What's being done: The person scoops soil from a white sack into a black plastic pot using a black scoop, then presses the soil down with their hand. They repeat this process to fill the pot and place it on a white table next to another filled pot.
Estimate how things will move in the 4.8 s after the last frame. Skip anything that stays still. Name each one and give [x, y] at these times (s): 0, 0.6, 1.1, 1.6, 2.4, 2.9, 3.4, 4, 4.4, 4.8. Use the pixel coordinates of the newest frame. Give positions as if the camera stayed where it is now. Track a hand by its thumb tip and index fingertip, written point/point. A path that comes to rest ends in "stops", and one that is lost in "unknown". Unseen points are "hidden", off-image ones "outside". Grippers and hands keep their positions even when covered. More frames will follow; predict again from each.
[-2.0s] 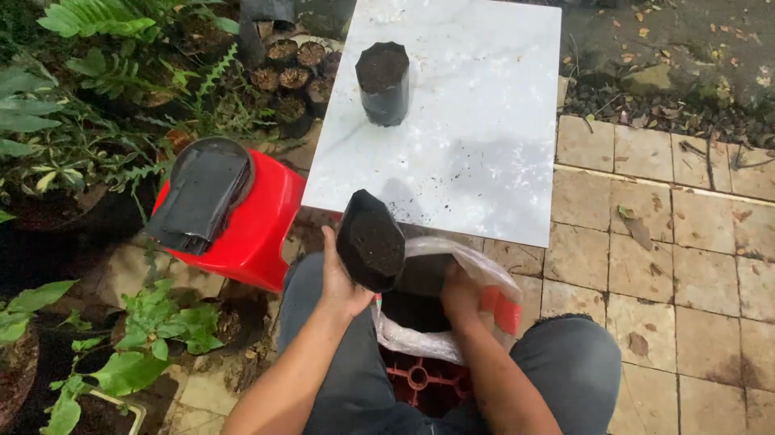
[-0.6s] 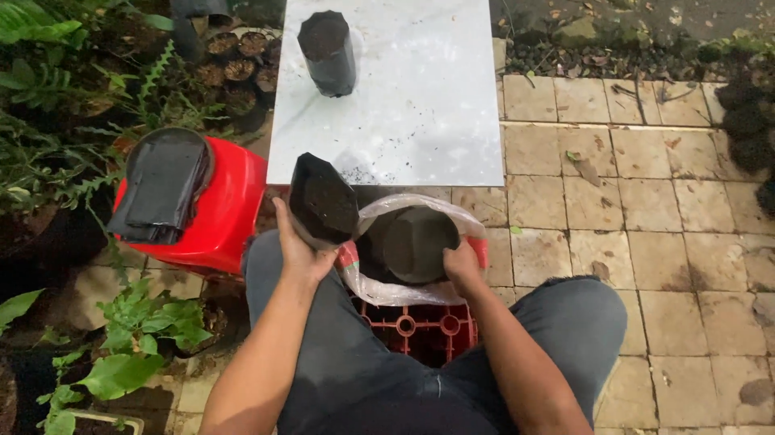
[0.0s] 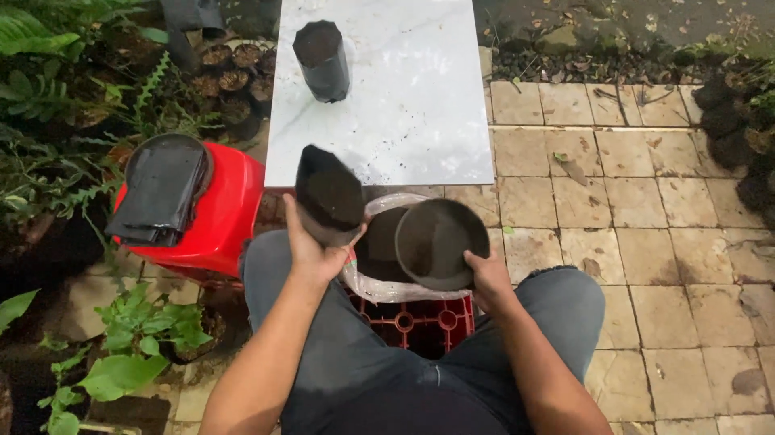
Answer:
black plastic planting bag: [328, 198] [346, 211] [355, 217] [357, 218] [354, 218] [354, 216] [356, 214] [360, 211] [336, 211] [359, 214]
round black scoop dish: [442, 244] [454, 214] [426, 187] [418, 183] [409, 178] [395, 177] [388, 168] [369, 164] [444, 169] [409, 234]
left hand: [283, 190]/[328, 188] [305, 192]/[339, 203] [320, 200]/[348, 213] [321, 203]/[353, 212] [319, 204]/[352, 210] [316, 202]/[352, 207] [314, 202]/[354, 205] [318, 201]/[359, 205] [289, 202]/[333, 196] [315, 197]/[349, 191]
right hand: [464, 246]/[473, 240] [484, 226]/[488, 215] [462, 199]/[466, 178] [452, 197]/[464, 168] [445, 194]/[450, 158] [431, 197]/[434, 155] [421, 194]/[425, 147] [406, 204]/[400, 156] [483, 197]/[492, 156] [429, 246]/[423, 237]

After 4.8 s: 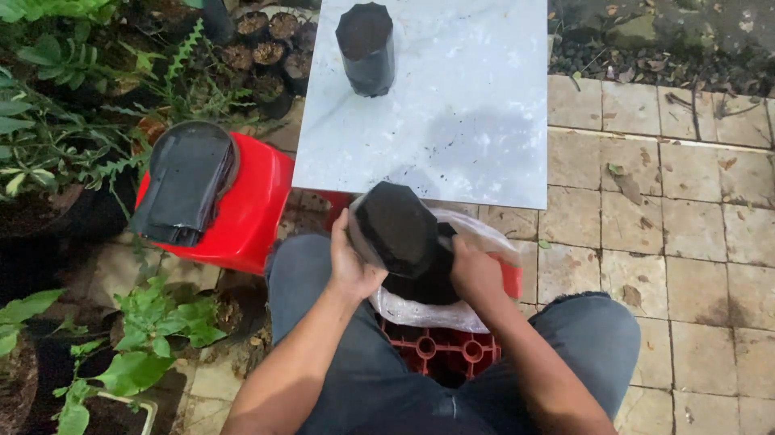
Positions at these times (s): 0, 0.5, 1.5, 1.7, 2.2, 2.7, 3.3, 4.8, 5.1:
black plastic planting bag: [391, 230] [389, 216] [340, 219] [348, 219] [387, 228] [391, 228] [390, 229] [375, 226] [378, 223]
round black scoop dish: [441, 245] [445, 252] [453, 269] [463, 266] [499, 234] [471, 216] [450, 215] [423, 278] hidden
left hand: [346, 207]/[383, 202] [350, 206]/[374, 207] [307, 206]/[352, 203] [313, 208]/[355, 206] [344, 215]/[381, 213] [353, 213]/[389, 216] [352, 211]/[390, 215] [334, 207]/[377, 211] [342, 205]/[383, 204]
right hand: [461, 262]/[456, 251] [441, 257]/[440, 248] [478, 273]/[485, 259] [487, 275]/[497, 263] [535, 258]/[548, 236] [518, 232]/[521, 196] [493, 230]/[501, 185] [444, 268]/[446, 233] [394, 243]/[372, 240]

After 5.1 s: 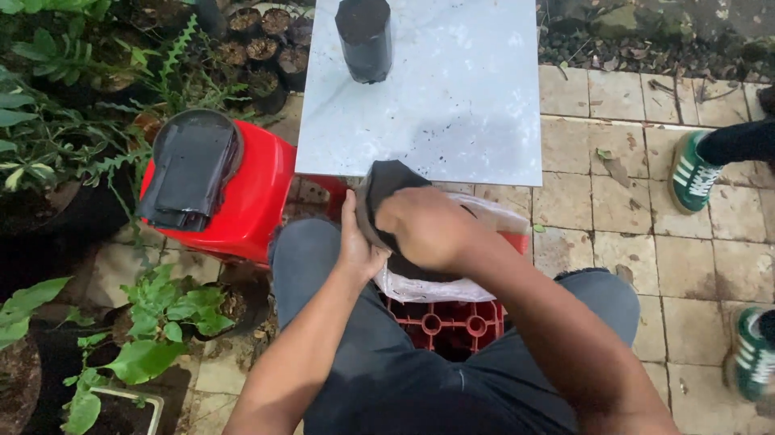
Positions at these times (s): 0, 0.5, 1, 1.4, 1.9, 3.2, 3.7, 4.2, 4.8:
black plastic planting bag: [383, 199] [389, 205] [373, 200] [378, 200] [386, 222] [379, 201] [369, 198] [366, 197] [364, 194]
left hand: [347, 185]/[386, 185] [346, 199]/[379, 194] [336, 187]/[375, 181] [334, 190]/[378, 182] [339, 185]/[386, 180] [342, 183]/[382, 181] [335, 174]/[372, 172] stops
right hand: [401, 214]/[379, 213] [427, 182]/[405, 171] [373, 242]/[383, 212] [374, 272]/[378, 233] [386, 178]/[382, 185] [391, 264]/[391, 265] [463, 237]/[469, 231] [455, 236]/[456, 234] [415, 246]/[403, 246]

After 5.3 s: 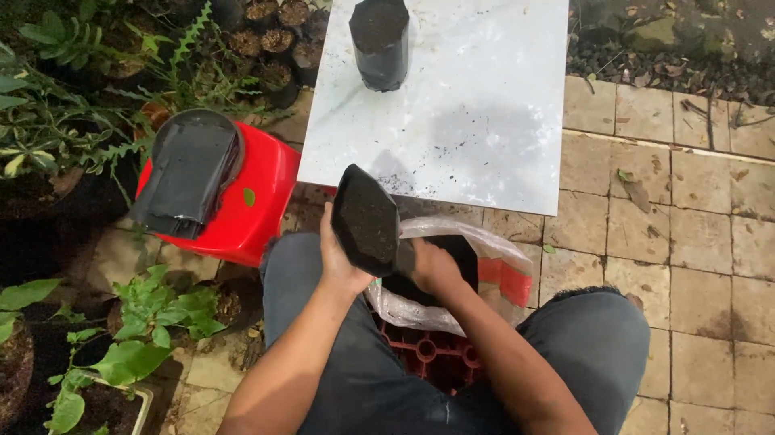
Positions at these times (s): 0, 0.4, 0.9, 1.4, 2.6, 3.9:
black plastic planting bag: [364, 221] [368, 223] [369, 220] [365, 218] [358, 214] [402, 228]
round black scoop dish: [409, 261] [408, 262] [409, 261] [408, 261] [433, 263] [516, 257]
left hand: [328, 200]/[370, 193] [332, 203]/[369, 194] [333, 205]/[360, 193] [332, 205]/[356, 194] [319, 204]/[353, 194] [362, 214]/[389, 220]
right hand: [417, 268]/[411, 249] [412, 273]/[413, 253] [417, 276]/[417, 251] [422, 271]/[417, 252] [460, 267]/[465, 258] [550, 279]/[561, 263]

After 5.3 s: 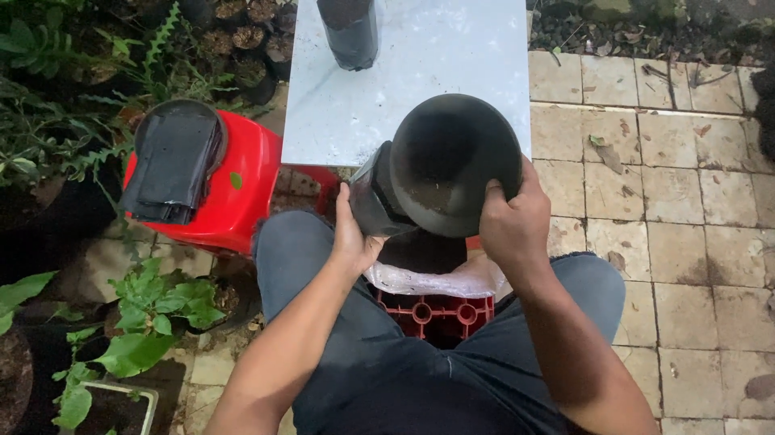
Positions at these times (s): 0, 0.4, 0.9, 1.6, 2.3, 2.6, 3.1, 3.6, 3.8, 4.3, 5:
round black scoop dish: [455, 164] [453, 161] [448, 161] [445, 167] [438, 155] [437, 154] [428, 156] [425, 151] [426, 150] [419, 145] [403, 138]
right hand: [501, 180]/[502, 151] [495, 178]/[502, 143] [491, 176]/[497, 139] [488, 178]/[492, 138] [477, 171]/[478, 125] [476, 173]/[479, 126] [469, 176]/[468, 129] [466, 177]/[467, 126] [464, 179]/[468, 128] [456, 177]/[458, 124] [445, 177]/[442, 117]

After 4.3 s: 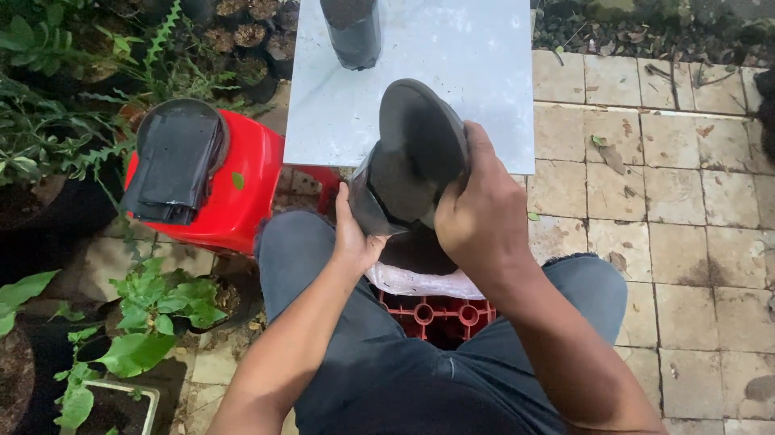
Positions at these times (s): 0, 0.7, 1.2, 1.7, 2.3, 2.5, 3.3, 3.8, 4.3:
black plastic planting bag: [386, 192] [386, 190] [387, 188] [368, 198] [363, 188] [361, 190] [371, 182] stops
round black scoop dish: [425, 147] [410, 140] [405, 140] [457, 214] [430, 241] [430, 240] hidden hidden hidden
left hand: [341, 184]/[374, 185] [341, 182]/[372, 185] [339, 181]/[373, 182] [325, 180]/[364, 176] [331, 179]/[365, 177] [331, 182]/[366, 182] [326, 189]/[370, 189] [310, 189]/[362, 173] [296, 193]/[346, 167]
right hand: [463, 179]/[465, 126] [452, 180]/[449, 120] [448, 189]/[447, 125] [496, 226]/[483, 193] [465, 230]/[444, 219] [469, 231]/[451, 219] [382, 219]/[394, 220] [353, 238]/[352, 232] [348, 239]/[348, 220]

